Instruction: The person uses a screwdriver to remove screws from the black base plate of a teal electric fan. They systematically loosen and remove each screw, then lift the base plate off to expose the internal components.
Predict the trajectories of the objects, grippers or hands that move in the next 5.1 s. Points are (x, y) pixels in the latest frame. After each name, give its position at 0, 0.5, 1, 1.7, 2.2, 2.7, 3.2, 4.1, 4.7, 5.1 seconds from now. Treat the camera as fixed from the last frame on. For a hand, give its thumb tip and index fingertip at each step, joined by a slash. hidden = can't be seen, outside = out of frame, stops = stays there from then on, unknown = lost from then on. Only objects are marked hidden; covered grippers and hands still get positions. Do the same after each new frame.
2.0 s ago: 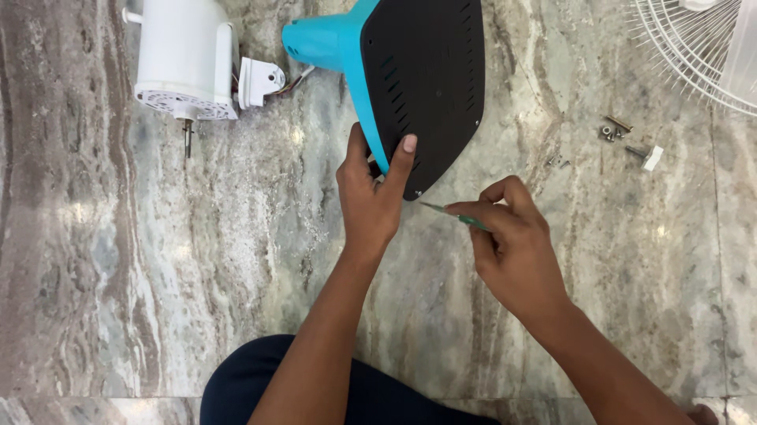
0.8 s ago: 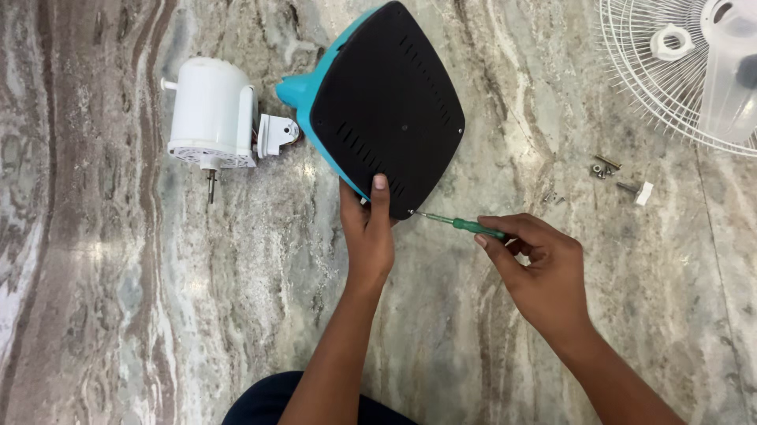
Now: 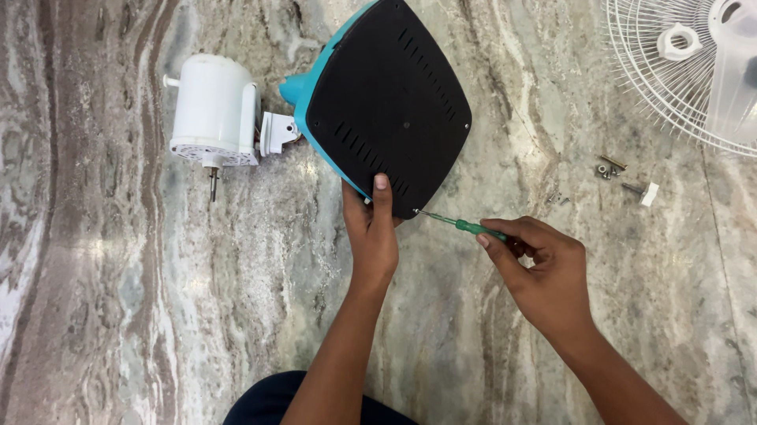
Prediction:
teal fan base with black plate: (383, 106) (384, 107) (386, 108) (391, 108) (393, 108) (395, 109) (394, 110) (392, 109) (390, 110) (399, 118)
green screwdriver: (466, 226) (466, 229) (465, 225) (470, 222) (469, 218) (470, 216) (473, 218) (470, 217) (468, 230) (494, 245)
small silver screw: (416, 211) (417, 211) (417, 211) (421, 212) (421, 212) (421, 214) (422, 212) (420, 214) (421, 213) (438, 224)
left hand: (378, 177)/(361, 152) (380, 177)/(360, 153) (383, 176)/(365, 152) (391, 178)/(368, 151) (393, 177)/(371, 152) (394, 178)/(374, 153) (395, 177)/(374, 152) (392, 177)/(372, 151) (390, 176)/(370, 150) (408, 187)/(383, 161)
right hand: (482, 241)/(480, 224) (480, 244)/(479, 227) (481, 244)/(473, 224) (494, 233)/(491, 211) (494, 235)/(494, 217) (503, 232)/(503, 216) (503, 231)/(503, 207) (501, 231)/(498, 210) (492, 241)/(486, 219) (497, 229)/(485, 214)

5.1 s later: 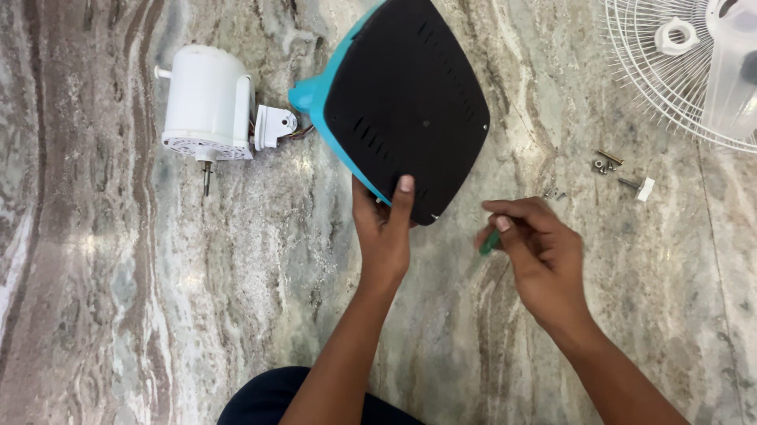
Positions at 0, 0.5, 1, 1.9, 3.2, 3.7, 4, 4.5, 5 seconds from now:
teal fan base with black plate: (399, 109) (429, 128) (421, 124) (355, 118) (356, 119) (368, 122) (374, 124) (374, 117) (376, 115)
green screwdriver: (492, 240) (504, 256) (588, 223) (577, 207) (506, 187) (512, 188) (514, 190) (512, 196) (515, 198)
small silver screw: (435, 217) (464, 234) (546, 198) hidden hidden hidden hidden hidden hidden
left hand: (407, 179)/(381, 152) (450, 199)/(421, 179) (435, 195)/(410, 172) (331, 185)/(345, 170) (318, 192)/(344, 174) (330, 191)/(365, 181) (337, 190)/(369, 180) (347, 183)/(346, 166) (387, 184)/(375, 176)
right hand: (495, 224)/(483, 208) (468, 243)/(468, 230) (547, 209)/(551, 200) (576, 197)/(570, 163) (530, 208)/(534, 193) (546, 212)/(540, 199) (551, 215)/(532, 202) (523, 211)/(524, 191) (515, 212)/(516, 198)

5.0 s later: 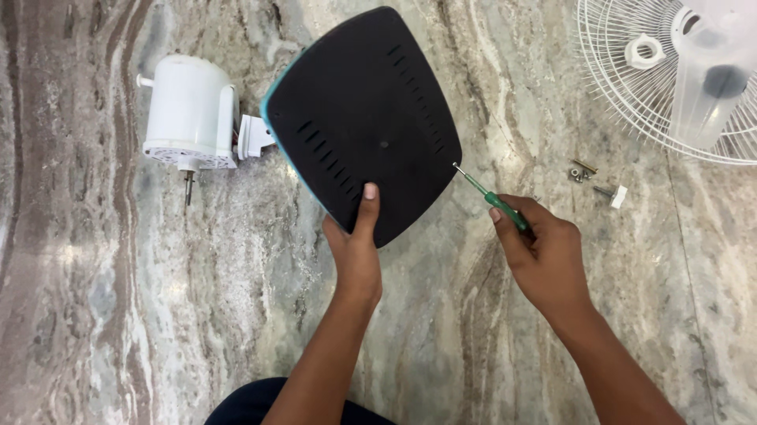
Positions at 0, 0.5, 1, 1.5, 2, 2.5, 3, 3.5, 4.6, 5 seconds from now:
teal fan base with black plate: (362, 124) (360, 129) (365, 128) (369, 130) (376, 139) (382, 140) (386, 139) stops
left hand: (374, 189)/(361, 183) (373, 193)/(365, 185) (376, 194)/(370, 188) (380, 194)/(376, 189) (382, 198)/(383, 209) (389, 197)/(389, 212) (392, 195)/(391, 202) stops
right hand: (496, 213)/(496, 201) (497, 211)/(496, 201) (512, 205)/(506, 191) (510, 206)/(504, 193) (516, 209)/(509, 194) (508, 214)/(500, 192) (511, 214)/(495, 193) (505, 207)/(497, 193) (498, 214)/(488, 199) (495, 214)/(492, 203)

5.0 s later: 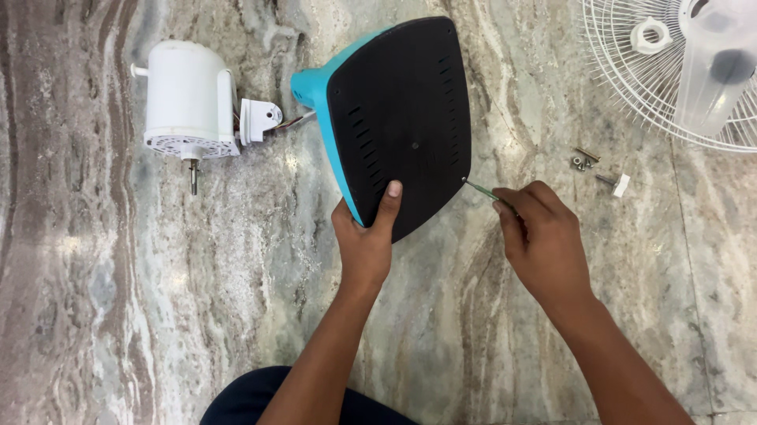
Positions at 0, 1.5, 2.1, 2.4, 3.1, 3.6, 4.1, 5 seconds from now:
teal fan base with black plate: (393, 126) (390, 125) (391, 124) (390, 123) (392, 125) (393, 124) (383, 122) (377, 119)
green screwdriver: (496, 197) (507, 202) (505, 201) (505, 198) (501, 200) (502, 202) (490, 226) (510, 189)
left hand: (397, 183)/(395, 192) (393, 182)/(392, 190) (395, 183)/(394, 191) (394, 182)/(394, 192) (396, 181)/(396, 194) (396, 181)/(396, 189) (388, 178)/(389, 188) (382, 179)/(380, 175)
right hand: (498, 205)/(495, 194) (502, 204)/(497, 193) (505, 202)/(497, 192) (504, 202)/(498, 189) (504, 199)/(498, 192) (497, 209)/(491, 196) (478, 231)/(477, 223) (515, 195)/(508, 180)

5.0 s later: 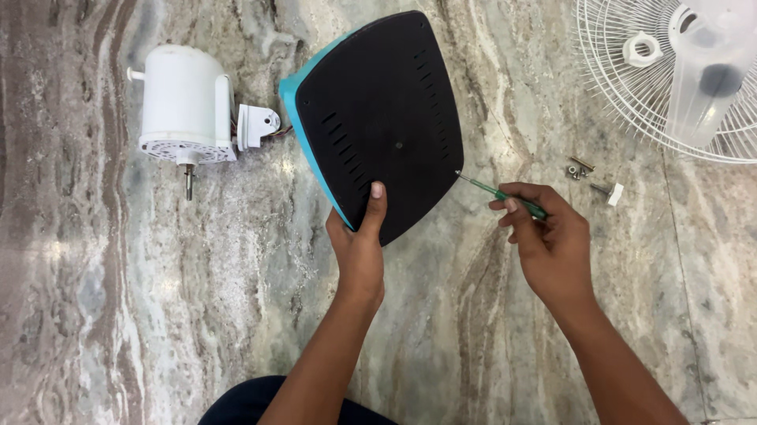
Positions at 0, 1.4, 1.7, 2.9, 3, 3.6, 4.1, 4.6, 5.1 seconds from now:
green screwdriver: (505, 197) (506, 199) (506, 192) (509, 190) (509, 191) (501, 198) (509, 186) (511, 184) (514, 180)
left hand: (380, 186)/(377, 181) (389, 188)/(389, 192) (389, 189)/(388, 193) (382, 185)/(381, 185) (382, 186)/(384, 184) (380, 186)/(380, 185) (377, 182)/(375, 176) (373, 179)/(370, 171) (371, 178)/(365, 172)
right hand: (510, 202)/(503, 189) (510, 210)/(509, 193) (524, 195)/(526, 180) (532, 191)/(544, 192) (529, 194)/(542, 195) (515, 208)/(523, 188) (531, 199)/(535, 184) (539, 193)/(539, 182) (543, 188)/(541, 182)

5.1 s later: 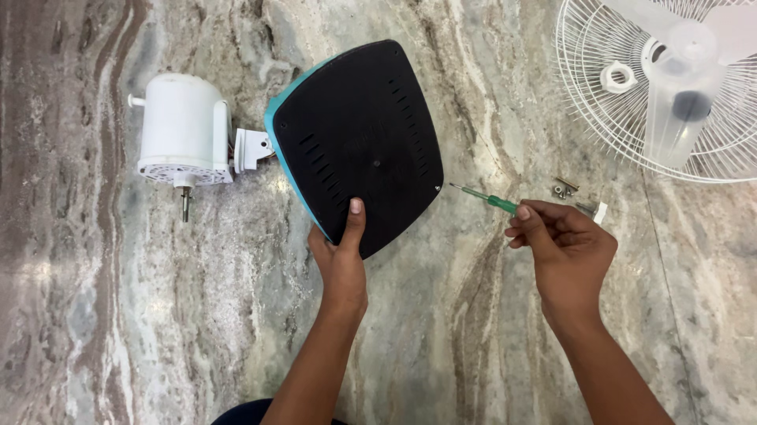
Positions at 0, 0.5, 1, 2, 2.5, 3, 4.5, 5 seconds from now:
right hand: (523, 209)/(521, 203) (518, 211)/(517, 204) (507, 219)/(511, 203) (506, 220)/(504, 209) (506, 217)/(510, 206) (511, 218)/(515, 204) (537, 199)/(543, 190) (530, 205)/(536, 187)

